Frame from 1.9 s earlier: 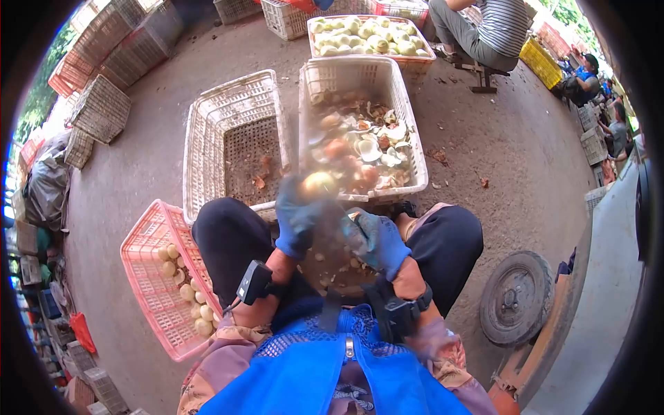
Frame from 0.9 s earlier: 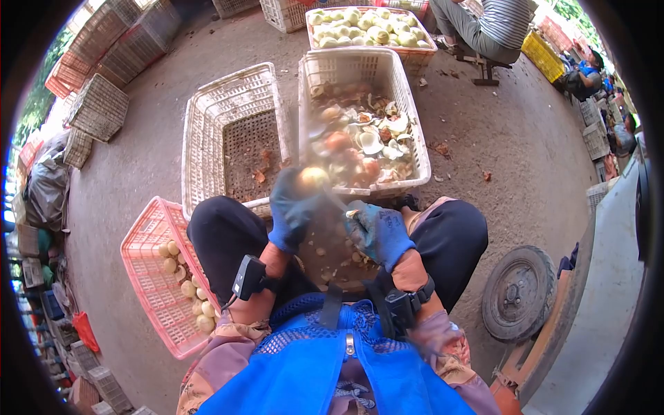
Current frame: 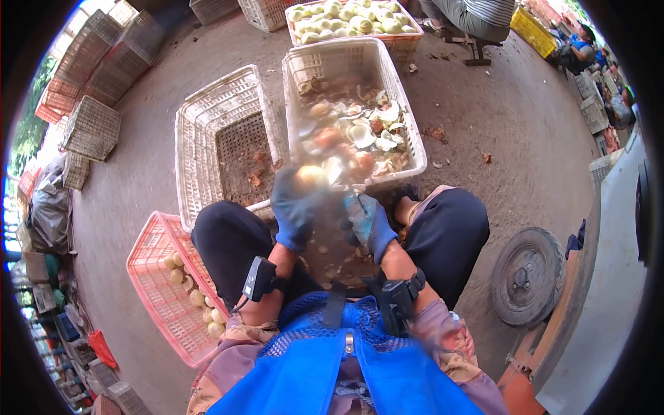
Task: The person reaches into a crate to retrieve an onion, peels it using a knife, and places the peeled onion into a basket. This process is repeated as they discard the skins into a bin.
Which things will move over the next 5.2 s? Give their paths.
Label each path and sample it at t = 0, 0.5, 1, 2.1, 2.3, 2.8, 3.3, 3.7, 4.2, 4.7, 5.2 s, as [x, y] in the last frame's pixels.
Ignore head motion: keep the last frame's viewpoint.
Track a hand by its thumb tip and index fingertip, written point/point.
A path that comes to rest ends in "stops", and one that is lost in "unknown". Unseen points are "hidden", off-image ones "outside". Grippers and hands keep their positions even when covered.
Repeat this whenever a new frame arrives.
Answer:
pale yellow onion: [311, 177] [313, 170] [310, 171] [321, 177] [319, 179] [310, 183] [312, 186] [318, 183] [316, 174] [324, 183] [324, 183]
curved knife with wooden handle: [354, 198] hidden hidden [351, 186] [349, 185] [337, 197] [335, 198] [343, 192] hidden hidden hidden
left hand: [322, 191]/[308, 172] [325, 197]/[318, 181] [316, 186]/[308, 165] [331, 191]/[329, 171] [329, 192]/[326, 170] [321, 199]/[316, 179] [319, 196]/[318, 185] [323, 196]/[325, 181] [324, 192]/[327, 169] [327, 202]/[326, 169] [329, 196]/[317, 162]
right hand: [346, 197]/[346, 207] [335, 177]/[338, 171] [342, 171]/[336, 167] [341, 189]/[339, 174] [345, 193]/[345, 184] [342, 208]/[341, 200] [342, 205]/[341, 197] [351, 197]/[348, 189] [345, 184]/[338, 180] [341, 186]/[341, 182] [344, 183]/[347, 185]

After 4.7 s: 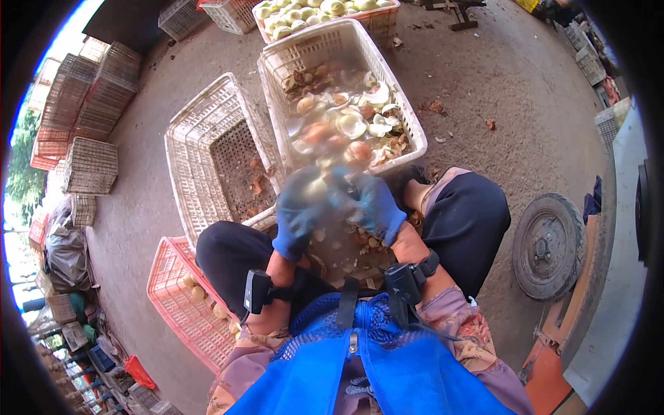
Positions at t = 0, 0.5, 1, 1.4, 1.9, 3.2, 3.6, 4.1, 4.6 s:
pale yellow onion: [315, 188] [316, 187] [312, 184] [313, 186] [318, 187] [324, 181] [331, 185] [318, 176] [318, 182]
left hand: [323, 207]/[316, 172] [325, 200]/[305, 167] [325, 202]/[293, 162] [327, 197]/[296, 163] [326, 201]/[303, 163] [330, 200]/[319, 178] [332, 201]/[326, 176] [323, 195]/[321, 172] [321, 196]/[317, 177]
right hand: [332, 189]/[333, 184] [336, 186]/[340, 186] [340, 182]/[340, 176] [342, 180]/[346, 179] [359, 169]/[360, 170] [340, 183]/[344, 179] [361, 173]/[366, 177] [347, 191]/[346, 181] [358, 194]/[358, 183]

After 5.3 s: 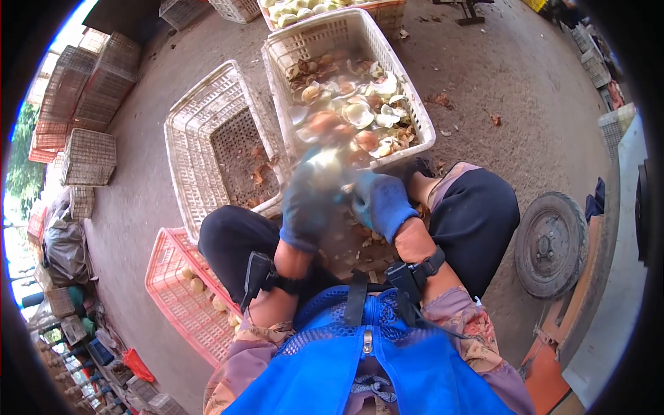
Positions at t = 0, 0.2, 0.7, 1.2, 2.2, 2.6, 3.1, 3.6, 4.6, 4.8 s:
pale yellow onion: [325, 165] [326, 172] [327, 184] [328, 199] [328, 218] [307, 232] [306, 245] [290, 260] [312, 256] [317, 251]
curved knife with wooden handle: [348, 188] [345, 188] [363, 169] hidden hidden hidden [342, 258] [330, 268] [342, 264] [346, 262]
left hand: [316, 167]/[323, 153] [309, 173]/[321, 164] [333, 192]/[333, 179] [333, 204]/[325, 168] [342, 236]/[317, 193] [331, 245]/[321, 225] [315, 252]/[302, 225] [301, 260]/[283, 240] [320, 251]/[309, 232] [324, 246]/[317, 230]
right hand: [352, 192]/[353, 184] [351, 194]/[353, 185] [361, 177]/[366, 177] [354, 171]/[348, 166] [349, 240]/[328, 210] [358, 226]/[352, 220] [337, 271]/[335, 269] [325, 280]/[326, 282] [339, 271]/[341, 285] [345, 267]/[344, 285]

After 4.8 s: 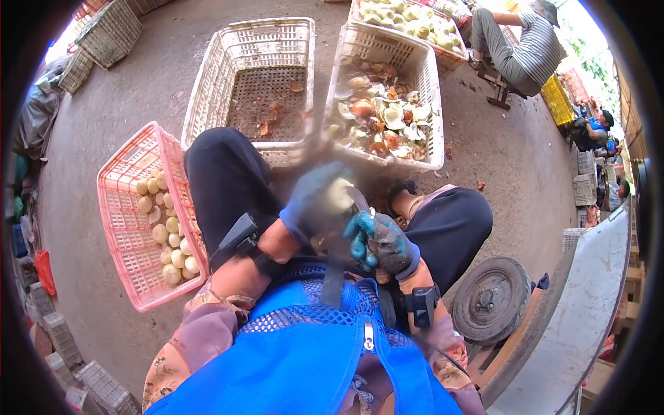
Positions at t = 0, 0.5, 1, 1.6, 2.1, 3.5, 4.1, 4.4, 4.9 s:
pale yellow onion: [338, 195] [343, 195] [344, 193] [346, 191] [348, 191] [150, 223] hidden hidden hidden
curved knife with wooden handle: [365, 213] [367, 213] [370, 212] [372, 212] [376, 211] [393, 221] [402, 176] [415, 158] [407, 156]
left hand: [347, 193]/[349, 176] [351, 196]/[353, 172] [358, 208]/[361, 175] [357, 203]/[357, 171] [363, 208]/[364, 174] [134, 228]/[140, 223] [166, 99]/[175, 96] [233, 104]/[233, 106] [268, 156]/[268, 151]
right hand: [365, 215]/[350, 236] [364, 215]/[353, 232] [375, 215]/[355, 236] [366, 212]/[356, 227] [378, 214]/[359, 235] [384, 227]/[381, 208] [395, 185]/[396, 157] [404, 161]/[408, 154] [396, 159]/[402, 156]

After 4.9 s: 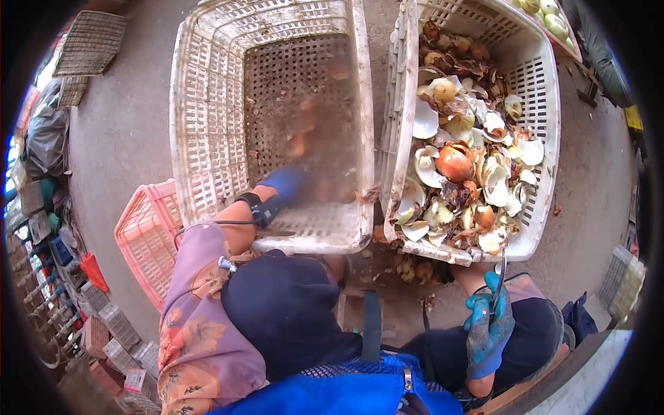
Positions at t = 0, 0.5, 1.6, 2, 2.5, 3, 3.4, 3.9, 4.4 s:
curved knife with wooden handle: [497, 293] [463, 320] [434, 359] [435, 347] [438, 361] [432, 341] [432, 347] [438, 319] [441, 310]
reddish-brown onion: [316, 185] [258, 166] [403, 308] [402, 298] [417, 319] [411, 303] [421, 310] [426, 327] [437, 384]
left hand: [307, 196]/[307, 182] [205, 153]/[249, 139] [422, 312]/[413, 277] [419, 304]/[416, 260] [433, 324]/[433, 284] [410, 298]/[423, 268] [433, 316]/[422, 281] [445, 324]/[438, 296] [462, 373]/[468, 366]
right hand: [482, 302]/[492, 278] [454, 340]/[458, 309] [442, 363]/[452, 352] [443, 353]/[450, 346] [437, 369]/[441, 367] [434, 350]/[447, 343] [434, 356]/[438, 352] [443, 330]/[449, 325] [435, 320]/[450, 313]

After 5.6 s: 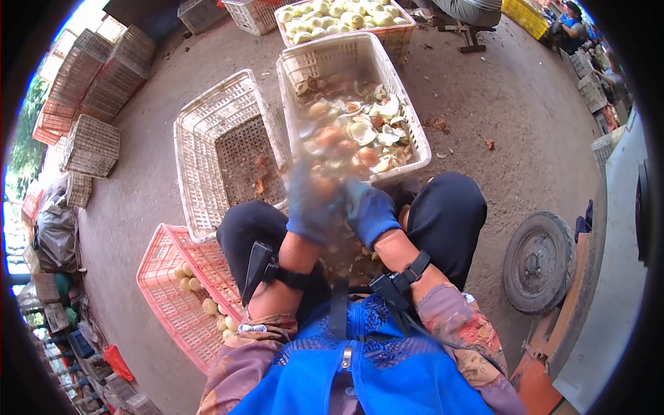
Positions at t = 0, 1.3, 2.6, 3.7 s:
reddish-brown onion: [324, 188] [339, 181] [335, 185] [333, 163]
left hand: [316, 163]/[323, 161] [337, 182]/[341, 175] [337, 201]/[340, 190] [307, 168]/[328, 154]
right hand: [350, 201]/[348, 188] [353, 179]/[351, 162] [355, 170]/[360, 169] [344, 177]/[348, 181]

